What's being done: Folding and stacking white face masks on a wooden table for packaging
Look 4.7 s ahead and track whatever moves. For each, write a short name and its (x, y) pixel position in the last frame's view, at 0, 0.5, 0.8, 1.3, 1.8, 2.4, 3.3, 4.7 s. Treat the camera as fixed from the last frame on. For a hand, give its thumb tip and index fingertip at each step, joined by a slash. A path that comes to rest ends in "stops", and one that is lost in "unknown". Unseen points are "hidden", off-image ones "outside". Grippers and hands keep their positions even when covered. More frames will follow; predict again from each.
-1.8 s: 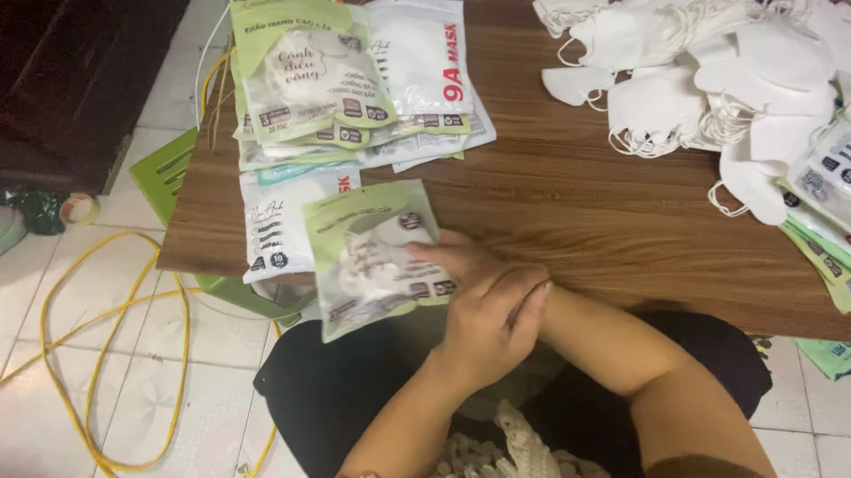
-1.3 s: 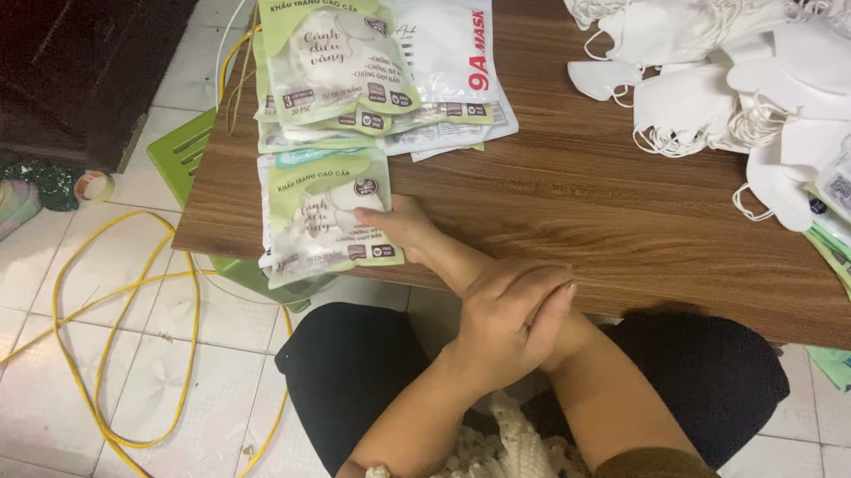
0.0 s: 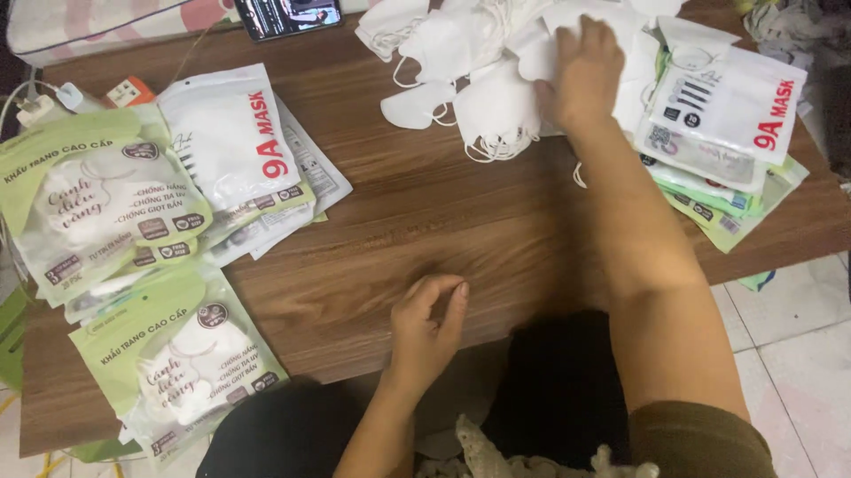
bunch of white masks: (585, 60) (598, 51) (587, 57) (591, 49) (604, 35) (479, 236) (480, 244) (494, 269)
left hand: (462, 288)/(466, 286) (461, 286)/(466, 287) (459, 283)/(464, 280) (457, 285)/(461, 286) (451, 284)/(455, 286) (406, 268)/(409, 265) (418, 270)/(423, 269) (387, 272)/(388, 269)
right hand: (537, 84)/(563, 32) (604, 58)/(621, 43) (533, 130)/(529, 119) (541, 93)/(577, 20) (598, 52)/outside (474, 215)/(456, 168) (462, 225)/(463, 206) (411, 256)/(409, 247)

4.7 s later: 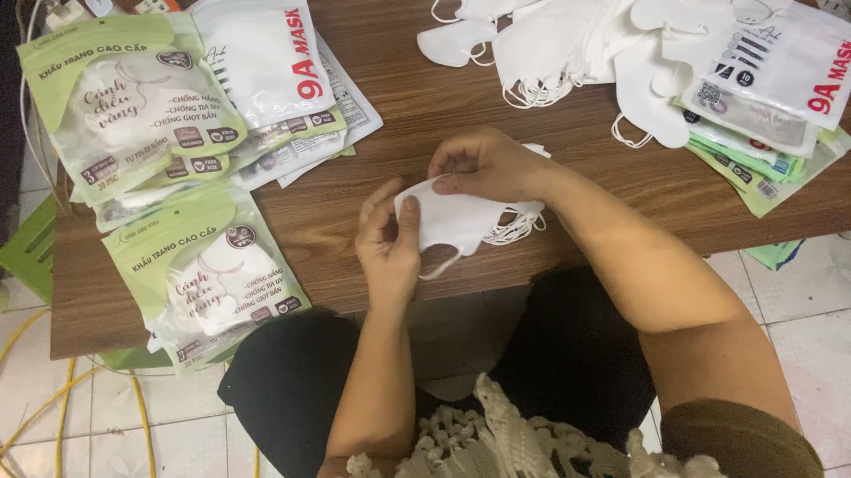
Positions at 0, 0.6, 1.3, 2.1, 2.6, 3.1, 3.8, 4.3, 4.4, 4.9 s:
white folded mask: (445, 219) (415, 203) (422, 208) hidden hidden hidden hidden hidden hidden hidden
white folded mask: hidden hidden hidden (457, 225) (451, 223) (430, 210) (425, 210) hidden hidden hidden
white folded mask: hidden hidden hidden hidden hidden hidden hidden (473, 223) (465, 226) (456, 225)
left hand: (410, 201)/(412, 199) (371, 202)/(376, 188) (387, 199)/(391, 191) (407, 201)/(416, 194) (413, 205)/(420, 198) (402, 202)/(408, 195) (395, 202)/(400, 194) (404, 202)/(411, 194) (407, 202)/(413, 195) (415, 202)/(419, 196)
right hand: (435, 188)/(433, 180) (479, 190)/(477, 152) (495, 152)/(498, 140) (434, 196)/(434, 185) (437, 196)/(438, 183) (494, 164)/(496, 145) (494, 167)/(496, 152) (457, 194)/(449, 185) (447, 199)/(441, 190) (439, 202)/(436, 191)

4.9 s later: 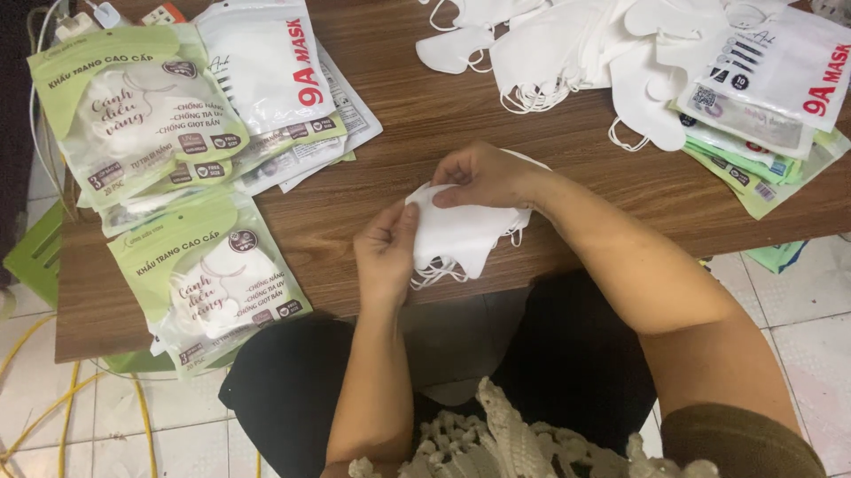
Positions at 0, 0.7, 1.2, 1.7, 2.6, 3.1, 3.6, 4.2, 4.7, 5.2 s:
white folded mask: (455, 228) (427, 214) (427, 193) (394, 191) hidden hidden hidden hidden hidden hidden
white folded mask: hidden hidden hidden (492, 200) (444, 215) (399, 178) (410, 187) hidden hidden hidden
white folded mask: hidden hidden hidden hidden hidden hidden hidden (436, 204) (436, 208) (419, 196)
left hand: (414, 206)/(417, 200) (399, 208)/(400, 201) (402, 174)/(408, 169) (374, 172)/(375, 168) (416, 179)/(417, 169) (366, 157)/(369, 147) (380, 161)/(383, 151) (396, 172)/(400, 165) (402, 172)/(405, 164) (390, 168)/(389, 158)
right hand: (437, 205)/(435, 195) (494, 174)/(495, 153) (488, 176)/(488, 155) (474, 176)/(470, 163) (425, 176)/(425, 163) (479, 169)/(480, 148) (482, 171)/(490, 164) (426, 168)/(423, 160) (413, 175)/(417, 166) (449, 147)/(454, 142)

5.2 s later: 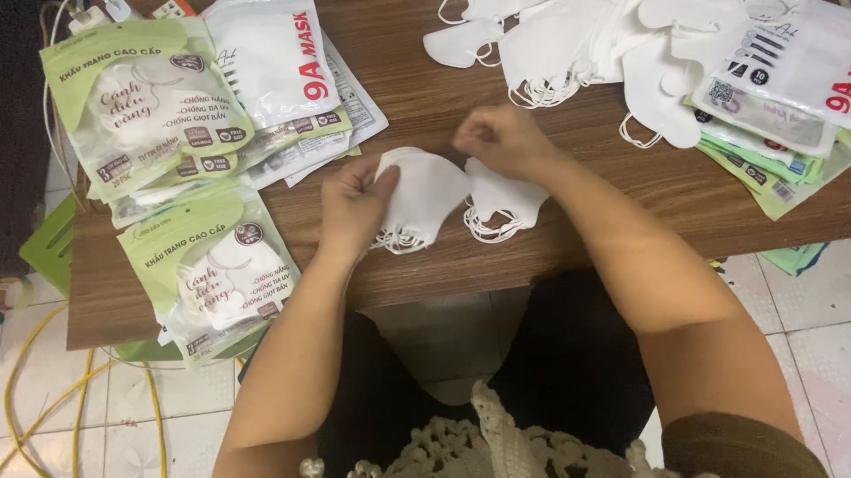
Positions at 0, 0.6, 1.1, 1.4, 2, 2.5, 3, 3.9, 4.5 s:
white folded mask: hidden hidden (467, 197) (444, 202) (436, 204) (426, 192) (429, 188) (422, 189) (421, 190)
left hand: (395, 165)/(394, 155) (394, 167)/(393, 156) (399, 173)/(399, 159) (411, 177)/(411, 158) (406, 170)/(411, 157) (398, 167)/(395, 145) (404, 186)/(415, 160) stops
right hand: (455, 144)/(460, 139) (489, 175)/(491, 151) (451, 165)/(446, 159) (431, 171)/(428, 163) (421, 171)/(425, 161) (424, 190)/(425, 158) (459, 139)/(464, 134) (491, 174)/(503, 151) (500, 166)/(506, 159)

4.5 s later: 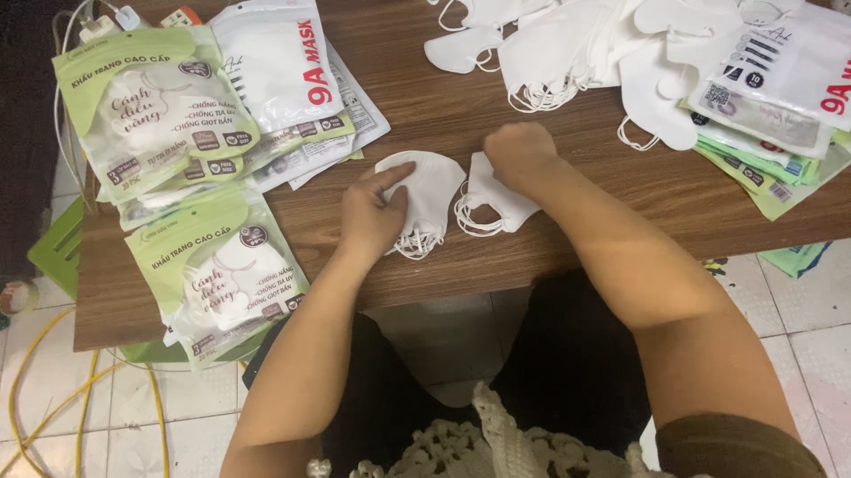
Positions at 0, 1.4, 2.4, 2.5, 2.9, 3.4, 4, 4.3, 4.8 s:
bunch of white masks: (500, 195) (512, 193) (506, 181) (498, 181) (506, 164) (515, 144) (495, 168) (495, 174) (503, 179)
white folded mask: hidden hidden (490, 129) (491, 116) (476, 204) (462, 209) (442, 199) stops
left hand: (402, 191)/(413, 163) (407, 168)/(412, 167) (398, 170)/(410, 177) (396, 169)/(403, 186) (412, 175)/(419, 172) (417, 174)/(431, 179) (406, 176)/(416, 176) stops
right hand: (501, 169)/(508, 163) (490, 183)/(497, 156) (500, 101)/(501, 94) (502, 85)/(503, 81) (452, 174)/(447, 162) (440, 179)/(440, 171) (498, 152)/(524, 152) (502, 170)/(519, 147) (507, 163)/(507, 146)

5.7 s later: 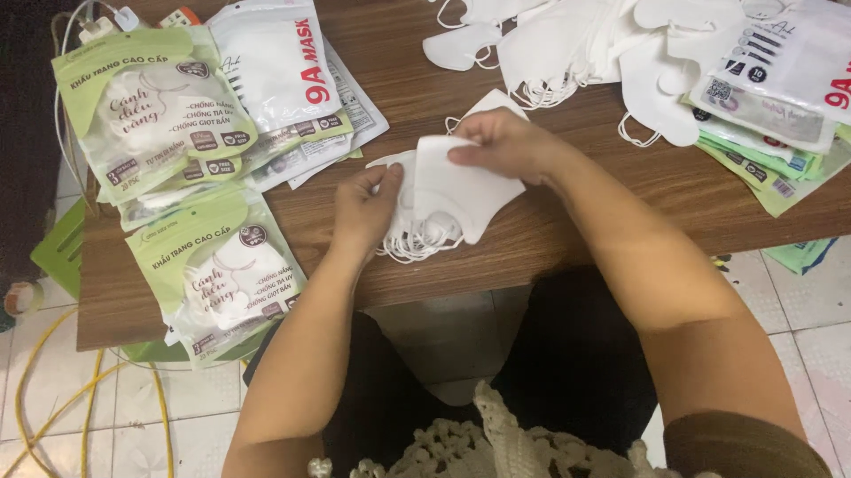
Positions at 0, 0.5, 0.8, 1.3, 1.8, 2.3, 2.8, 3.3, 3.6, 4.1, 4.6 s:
white folded mask: (463, 186) (450, 206) (437, 198) (435, 198) (434, 197) (424, 194) hidden hidden hidden hidden hidden
white folded mask: (495, 109) (495, 109) (495, 109) (490, 133) (492, 144) (487, 100) (435, 184) (433, 191) (424, 195) (420, 170) (417, 167)
stack of white masks: (543, 56) (543, 56) (543, 56) (543, 56) (543, 56) (543, 56) (543, 56) (543, 56) (543, 56) (528, 43) (518, 53)
left hand: (397, 169)/(406, 171) (412, 171)/(419, 171) (406, 174)/(412, 172) (409, 175)/(415, 173) (407, 175)/(414, 173) (397, 170)/(404, 186) (393, 163)/(402, 160) (404, 168)/(406, 165) (412, 177)/(410, 173) (416, 181)/(422, 188) (414, 176)/(421, 178)
right hand: (451, 160)/(451, 156) (436, 176)/(435, 172) (465, 133)/(469, 128) (499, 147)/(518, 114) (499, 158)/(513, 120) (507, 93)/(507, 83) (447, 171)/(450, 162) (434, 173)/(435, 166) (495, 118)/(499, 107) (539, 55)/outside (532, 61)/(564, 25)

